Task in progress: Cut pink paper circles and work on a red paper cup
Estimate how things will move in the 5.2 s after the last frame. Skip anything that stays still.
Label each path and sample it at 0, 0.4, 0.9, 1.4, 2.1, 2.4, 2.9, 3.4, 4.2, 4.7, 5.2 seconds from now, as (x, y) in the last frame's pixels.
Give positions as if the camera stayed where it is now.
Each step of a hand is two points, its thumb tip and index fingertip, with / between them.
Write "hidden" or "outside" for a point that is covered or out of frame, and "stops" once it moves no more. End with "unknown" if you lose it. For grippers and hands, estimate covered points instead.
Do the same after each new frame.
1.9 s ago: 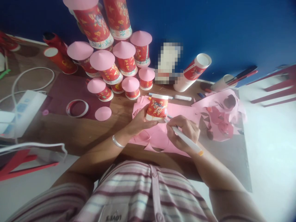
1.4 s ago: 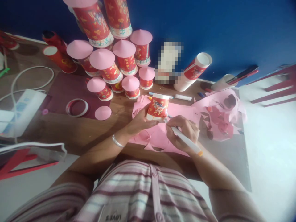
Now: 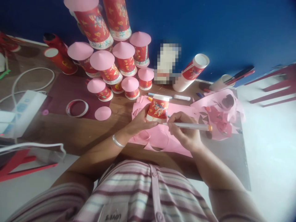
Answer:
white marker with orange end: (189, 126) (192, 135) (181, 143) (179, 143) (186, 137) (181, 139) (180, 138) stops
left hand: (159, 124)/(159, 106) (156, 118)/(158, 106) (160, 121)/(158, 109) unknown
right hand: (169, 123)/(171, 126) (171, 129)/(171, 131) (163, 132)/(163, 137) (162, 131)/(162, 137) (169, 124)/(169, 126) (167, 124)/(166, 128) (167, 124)/(166, 128) (167, 123)/(165, 126) (167, 123)/(166, 127) (166, 124)/(163, 127) (166, 122)/(165, 125)

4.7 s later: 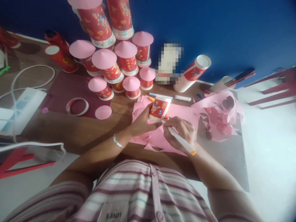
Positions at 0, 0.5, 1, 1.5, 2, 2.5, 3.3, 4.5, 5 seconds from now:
white marker with orange end: (179, 138) (181, 137) (182, 135) (182, 135) (181, 137) (180, 137) (188, 131) (190, 129) (191, 129)
right hand: (167, 124)/(165, 127) (167, 122)/(166, 125) (168, 120)/(169, 123) (169, 120)/(169, 124) (169, 122)/(167, 126) (168, 122)/(166, 127) (170, 122)/(170, 124) (171, 122)/(171, 124) (172, 120)/(173, 123)

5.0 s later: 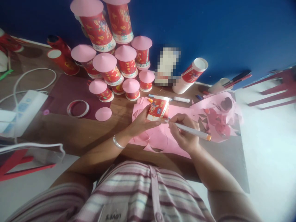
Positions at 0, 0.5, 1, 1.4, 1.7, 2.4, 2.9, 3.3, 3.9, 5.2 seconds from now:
white marker with orange end: (190, 130) (189, 130) (189, 130) (189, 130) (189, 130) (187, 131) (192, 133) (189, 143) (180, 146) (181, 145)
right hand: (170, 121)/(172, 124) (171, 121)/(172, 124) (171, 121)/(172, 124) (171, 122)/(171, 125) (171, 123)/(171, 125) (169, 124)/(169, 126) (171, 125)/(173, 127) (170, 129)/(171, 131) (167, 129)/(165, 132) (166, 128)/(165, 131)

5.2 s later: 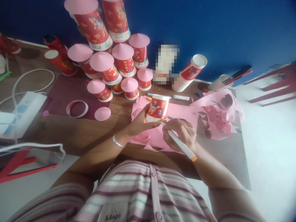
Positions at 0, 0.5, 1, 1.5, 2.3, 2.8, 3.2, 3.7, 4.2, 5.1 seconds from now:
left hand: (163, 123)/(159, 109) (160, 123)/(158, 105) (158, 122)/(157, 105) (157, 121)/(159, 104) (158, 122)/(159, 105) stops

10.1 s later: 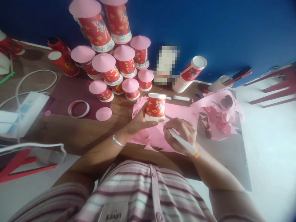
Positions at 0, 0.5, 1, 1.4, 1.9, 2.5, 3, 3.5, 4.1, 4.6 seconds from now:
white marker with orange end: (181, 141) (183, 142) (180, 141) (181, 141) (180, 141) (184, 138) (190, 141) (182, 144) (182, 143) (179, 141)
left hand: (158, 124)/(158, 103) (160, 124)/(158, 103) (159, 124)/(159, 104) (158, 125)/(160, 105) (159, 125)/(161, 105) (160, 125)/(160, 105) (157, 120)/(156, 102) (155, 116)/(159, 101) stops

